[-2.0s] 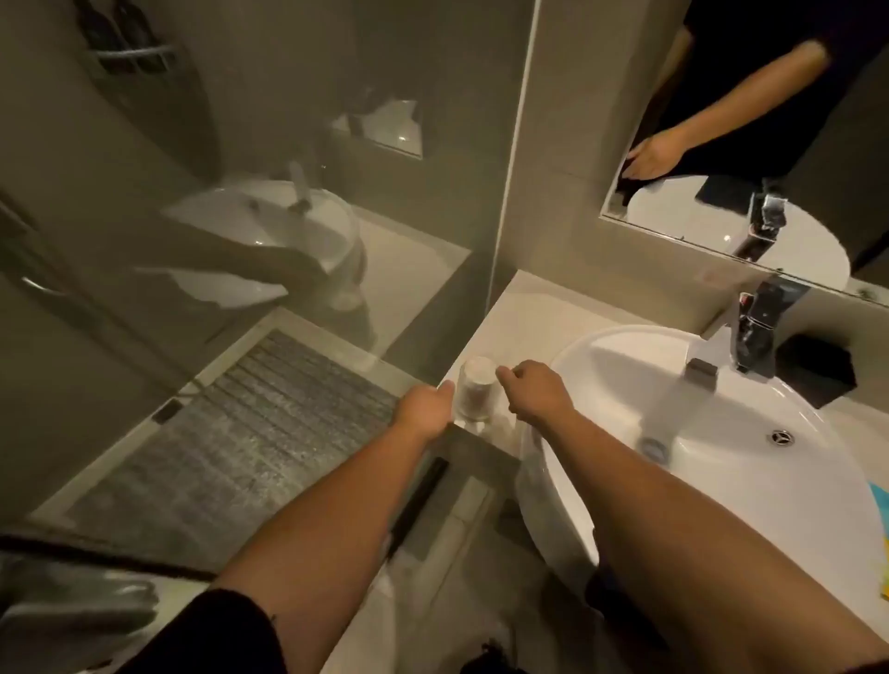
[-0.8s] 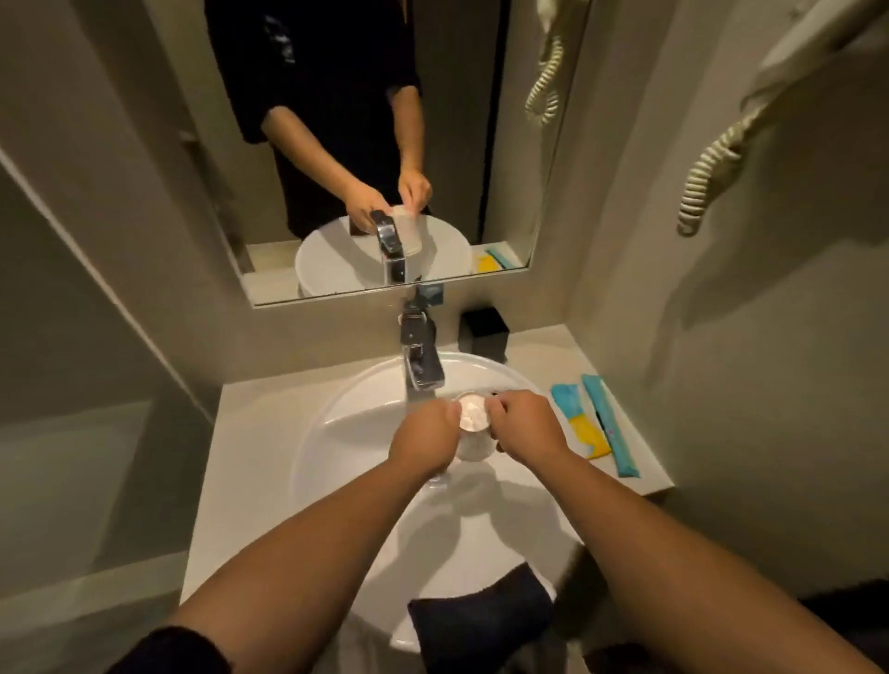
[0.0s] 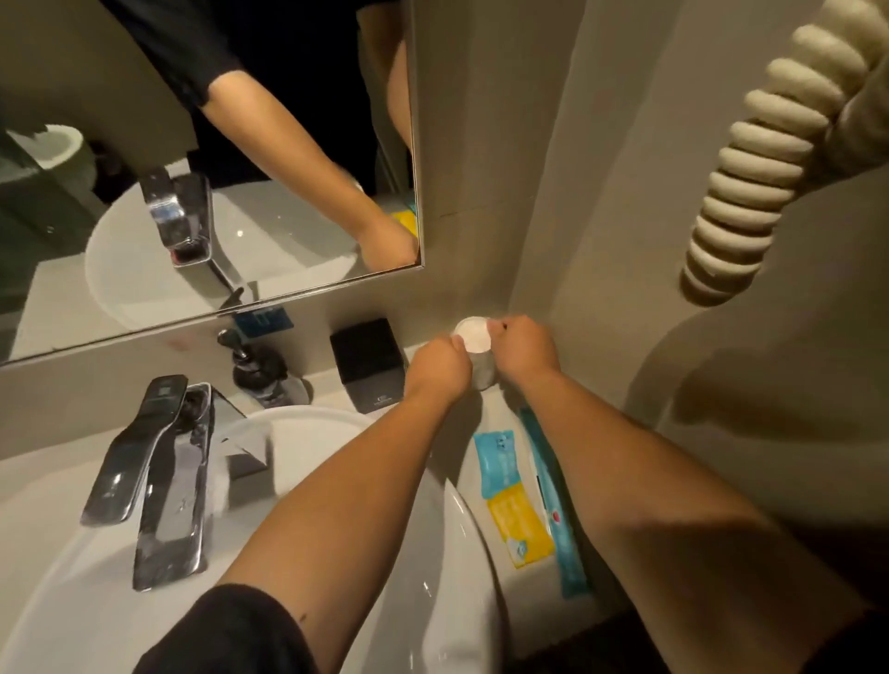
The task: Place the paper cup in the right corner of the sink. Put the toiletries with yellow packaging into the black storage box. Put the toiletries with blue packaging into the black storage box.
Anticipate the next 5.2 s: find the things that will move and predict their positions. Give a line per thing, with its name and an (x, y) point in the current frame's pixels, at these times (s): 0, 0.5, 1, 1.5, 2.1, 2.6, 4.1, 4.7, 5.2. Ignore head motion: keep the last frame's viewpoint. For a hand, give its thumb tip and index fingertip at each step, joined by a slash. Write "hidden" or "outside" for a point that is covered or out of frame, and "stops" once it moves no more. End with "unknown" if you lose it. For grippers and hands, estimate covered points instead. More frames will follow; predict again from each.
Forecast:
yellow and blue sachet pack: (515, 514) (515, 514) (501, 513) (493, 468) (483, 431) (371, 333) (357, 353) (333, 363) (333, 363)
left hand: (454, 335)/(454, 354) (461, 340)/(453, 371) (441, 454)/(421, 457) (441, 452)/(416, 457) (432, 406)/(434, 387) (351, 304)/(359, 312) (332, 342)/(321, 337) (381, 466)/(358, 415) (381, 465)/(358, 413)
right hand: (497, 321)/(496, 339) (499, 324)/(517, 332) (512, 524)/(522, 494) (500, 448)/(507, 459) (494, 407)/(498, 416) (381, 308)/(375, 302) (371, 321)/(383, 325) (566, 498)/(556, 477) (546, 495)/(553, 491)

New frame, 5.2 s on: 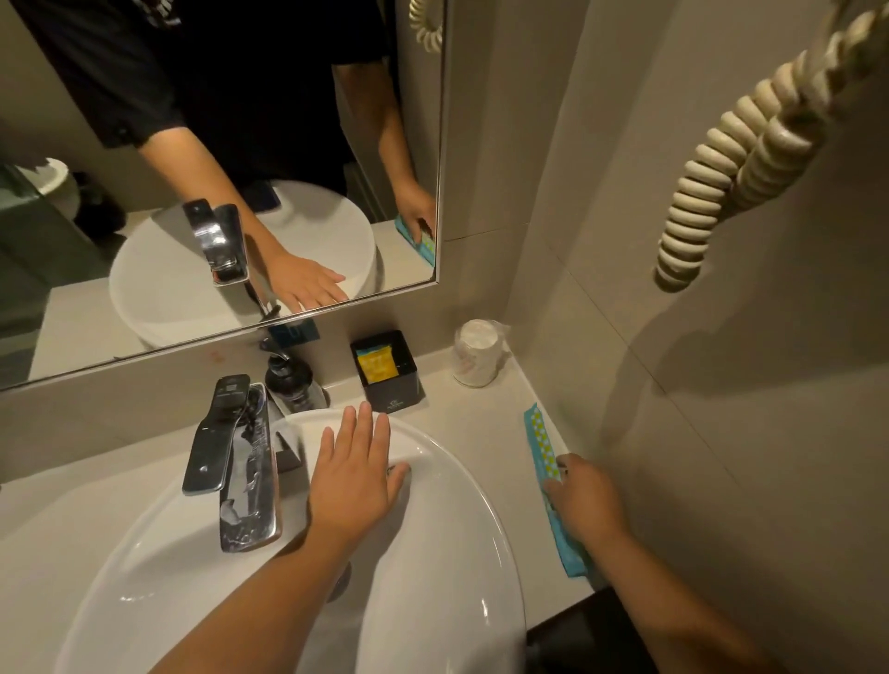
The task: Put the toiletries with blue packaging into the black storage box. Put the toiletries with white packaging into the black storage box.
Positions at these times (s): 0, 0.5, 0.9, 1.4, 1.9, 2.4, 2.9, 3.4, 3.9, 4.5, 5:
long blue toiletry packet: (551, 486) (394, 285) (375, 310) (379, 334) (365, 330) stops
long white toiletry packet: hidden hidden hidden hidden hidden (550, 478) (550, 475) (451, 307) (372, 309) (383, 339) (383, 339)
left hand: (405, 456)/(379, 413) (365, 397)/(361, 383) (364, 320)/(370, 322) (362, 343)/(369, 347) (394, 445)/(379, 410) (403, 453)/(378, 423) (402, 455)/(380, 420) (396, 443)/(386, 412) (363, 336)/(367, 339) (369, 367)/(375, 376) (399, 470)/(383, 442)
right hand: (548, 479)/(554, 476) (402, 304)/(400, 311) (386, 331)/(391, 343) (388, 354)/(392, 364) (542, 443)/(539, 450) (560, 503)/(564, 485) (556, 499)/(555, 502) (450, 340)/(455, 346) (381, 337)/(393, 350) (389, 368)/(400, 379) (409, 440)/(404, 404)

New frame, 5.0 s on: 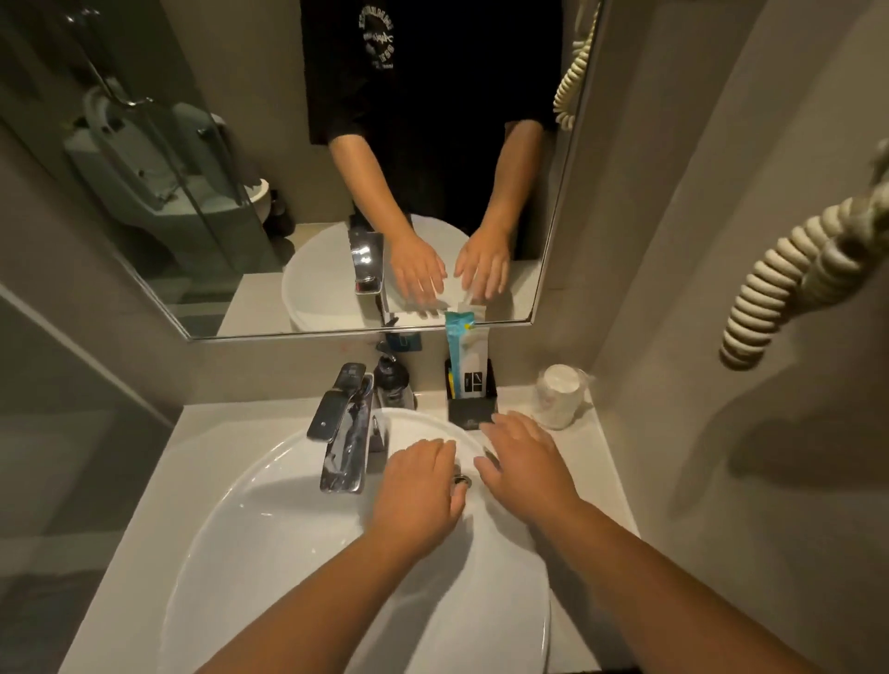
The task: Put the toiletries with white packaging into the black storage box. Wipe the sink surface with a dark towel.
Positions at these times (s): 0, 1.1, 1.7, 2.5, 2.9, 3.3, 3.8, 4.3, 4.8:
dark towel: hidden outside outside outside (63, 498) (204, 427) (143, 566) outside (64, 655)
left hand: (462, 479)/(454, 451) outside outside outside (67, 490)/(70, 484) (186, 442)/(209, 412) (130, 592)/(153, 548) outside (33, 657)/(55, 624)
right hand: (476, 455)/(479, 423) outside outside (187, 590)/(207, 589) (292, 499)/(304, 446) (299, 502)/(314, 456) (304, 503)/(308, 451) stops

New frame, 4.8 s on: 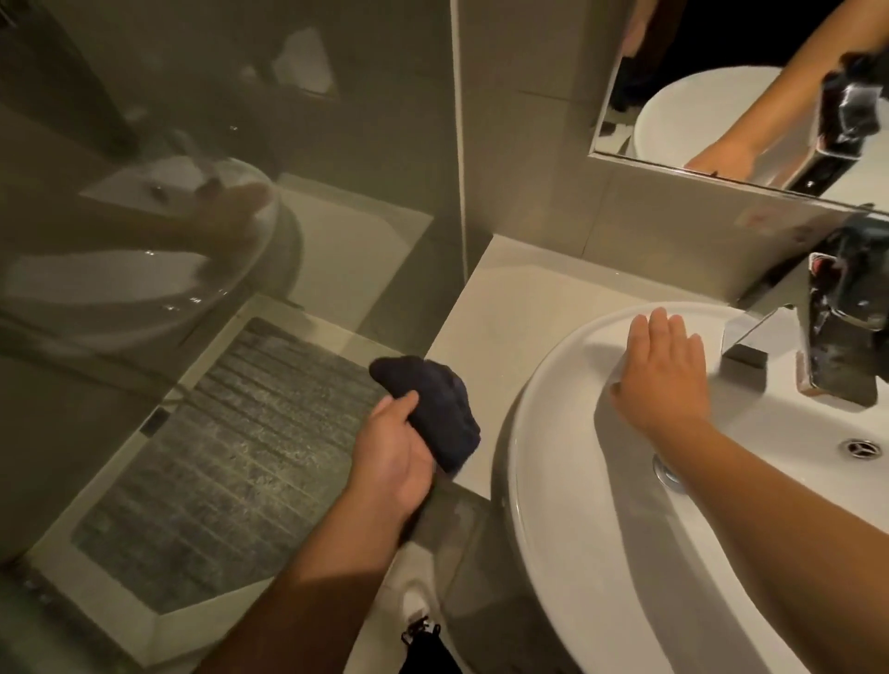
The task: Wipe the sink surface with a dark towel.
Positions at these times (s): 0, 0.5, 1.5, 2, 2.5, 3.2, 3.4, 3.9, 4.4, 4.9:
dark towel: (431, 409) (570, 280) (454, 489) (513, 634) outside outside outside outside outside outside
left hand: (415, 397)/(423, 379) (553, 288)/(587, 274) (454, 520)/(484, 475) (510, 630)/(542, 614) outside/(719, 615) outside outside outside (678, 665)/(675, 634) outside
right hand: (628, 378)/(647, 321) (627, 382)/(648, 327) (629, 473)/(647, 436) (610, 605)/(576, 635) outside/(761, 626) outside outside outside outside outside

